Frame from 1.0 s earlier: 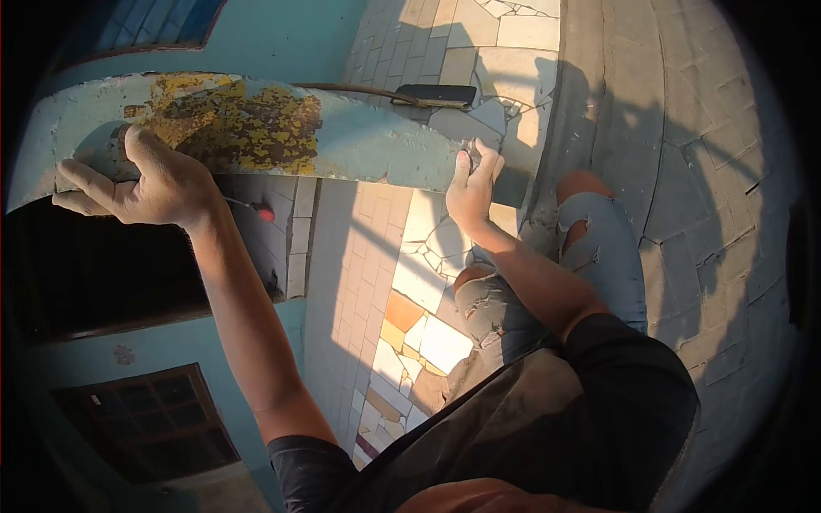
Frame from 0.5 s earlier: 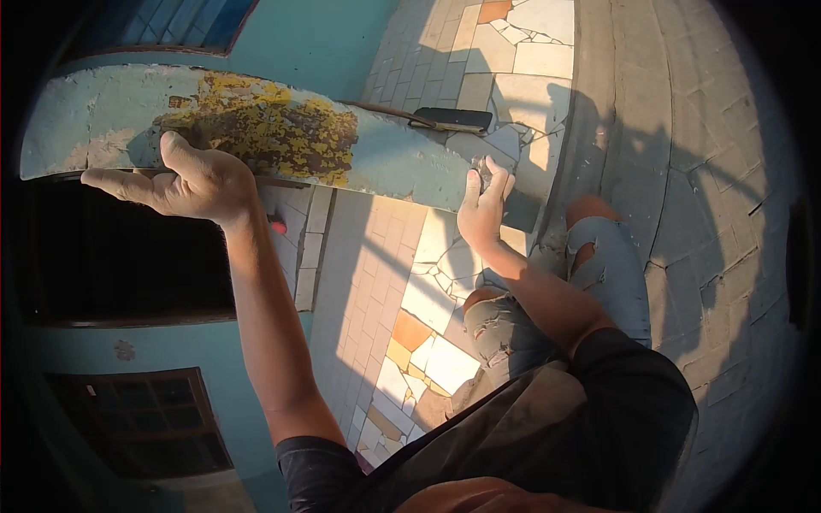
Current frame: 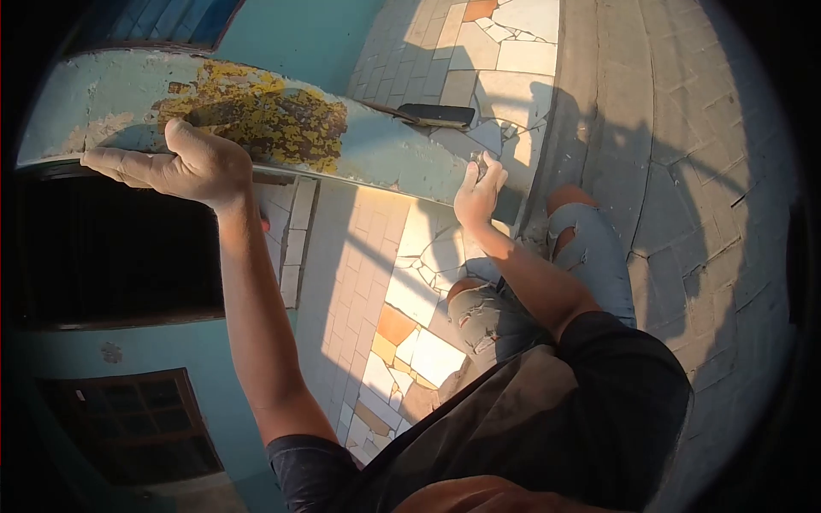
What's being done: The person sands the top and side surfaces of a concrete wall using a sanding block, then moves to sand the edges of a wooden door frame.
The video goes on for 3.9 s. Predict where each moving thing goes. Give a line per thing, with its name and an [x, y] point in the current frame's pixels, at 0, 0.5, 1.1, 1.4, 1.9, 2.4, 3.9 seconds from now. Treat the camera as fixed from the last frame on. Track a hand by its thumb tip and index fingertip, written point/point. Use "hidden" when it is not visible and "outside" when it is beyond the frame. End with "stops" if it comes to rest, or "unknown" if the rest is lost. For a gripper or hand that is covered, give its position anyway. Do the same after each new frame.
small gray sanding block: [481, 167] [506, 183] [498, 175] [506, 184] [520, 200] [508, 195] [511, 203]
left hand: [173, 117]/[88, 154] [240, 99]/[225, 60] [354, 137]/[337, 114] [351, 137]/[329, 116] [350, 142]/[326, 117] [350, 137]/[329, 114] [384, 182]/[428, 140]
right hand: [455, 158]/[468, 145] [492, 177]/[501, 168] [487, 177]/[497, 168] [496, 185]/[508, 174] [510, 197]/[520, 190] [499, 199]/[511, 190] [503, 204]/[516, 194]

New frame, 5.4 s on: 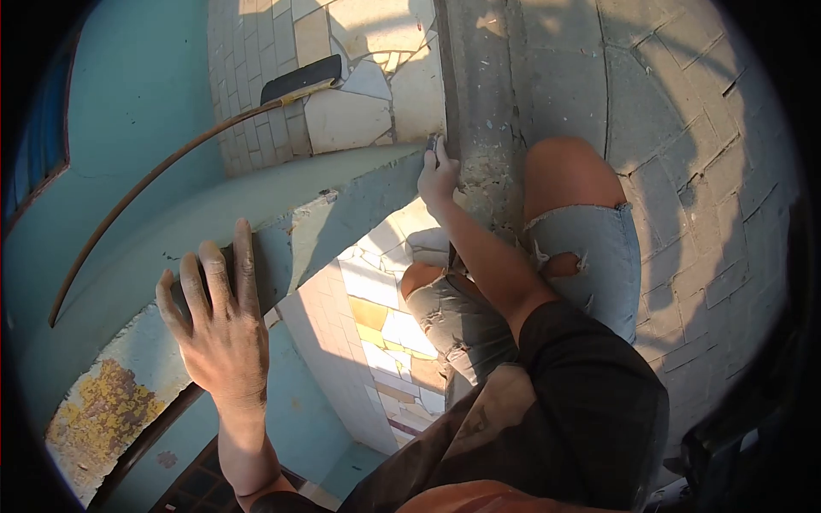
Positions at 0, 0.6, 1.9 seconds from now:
small gray sanding block: [434, 146] [439, 157] [434, 173]

